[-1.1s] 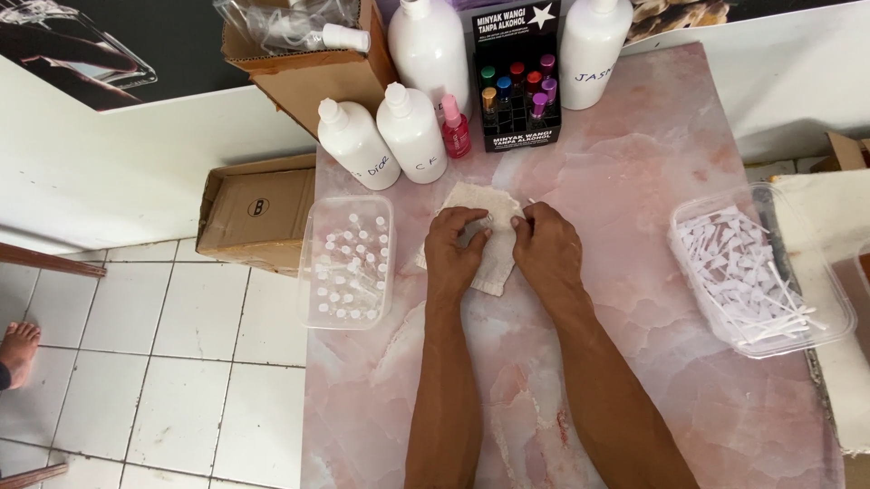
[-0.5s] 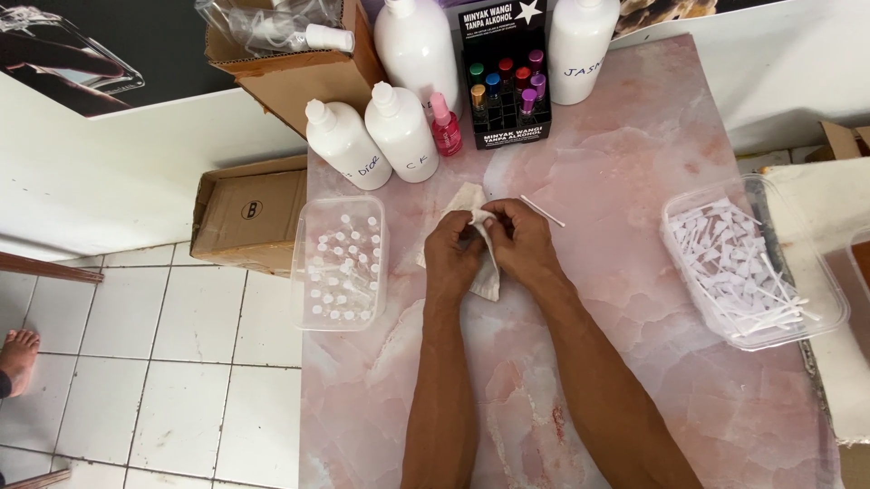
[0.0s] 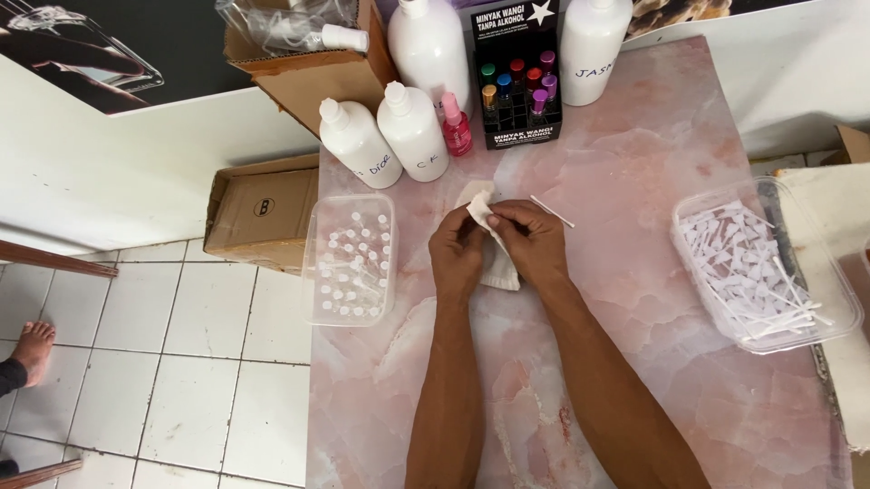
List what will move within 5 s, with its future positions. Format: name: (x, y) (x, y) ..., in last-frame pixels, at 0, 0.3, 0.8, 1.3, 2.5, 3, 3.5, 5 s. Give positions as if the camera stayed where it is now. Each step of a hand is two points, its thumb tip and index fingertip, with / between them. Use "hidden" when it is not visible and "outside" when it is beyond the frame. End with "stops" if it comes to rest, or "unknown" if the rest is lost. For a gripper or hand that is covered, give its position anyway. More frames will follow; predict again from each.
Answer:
left hand: (487, 223)/(483, 205) (482, 214)/(477, 201) (480, 218)/(478, 210) (472, 217)/(468, 205) (471, 221)/(473, 204) (712, 254)/(726, 244) (729, 273)/(735, 265) (457, 218)/(445, 213)
right hand: (487, 216)/(487, 210) (484, 226)/(481, 208) (507, 208)/(490, 196) (479, 237)/(487, 210) (493, 237)/(504, 207) (746, 251)/(742, 243) (764, 285)/(739, 263) (492, 218)/(479, 210)

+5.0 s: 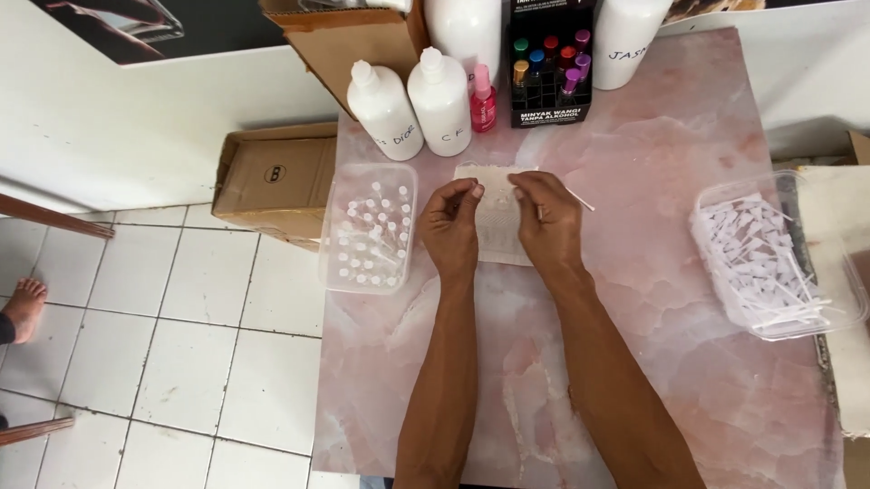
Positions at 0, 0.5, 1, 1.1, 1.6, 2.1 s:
right hand: (519, 187)/(508, 178) (514, 204)/(523, 174) (506, 211)/(507, 192) (505, 212)/(505, 194) (514, 203)/(516, 184) (513, 203)/(512, 190)

